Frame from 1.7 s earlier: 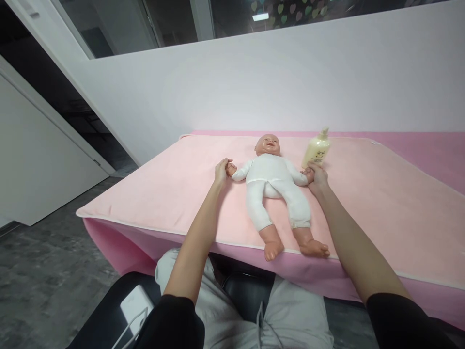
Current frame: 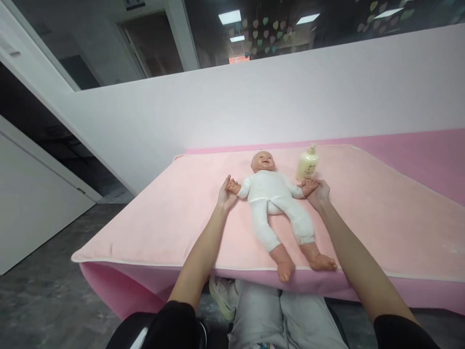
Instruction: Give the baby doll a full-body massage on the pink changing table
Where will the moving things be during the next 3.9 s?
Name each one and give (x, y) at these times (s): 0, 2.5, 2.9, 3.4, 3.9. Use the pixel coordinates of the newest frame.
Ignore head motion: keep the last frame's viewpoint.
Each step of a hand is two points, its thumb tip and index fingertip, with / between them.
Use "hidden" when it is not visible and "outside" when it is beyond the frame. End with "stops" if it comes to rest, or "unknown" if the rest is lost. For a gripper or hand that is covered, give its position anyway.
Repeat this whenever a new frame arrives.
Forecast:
right hand: (315, 177)/(308, 177) (283, 179)/(288, 165) (286, 184)/(277, 172) (284, 182)/(285, 174) (306, 174)/(321, 167)

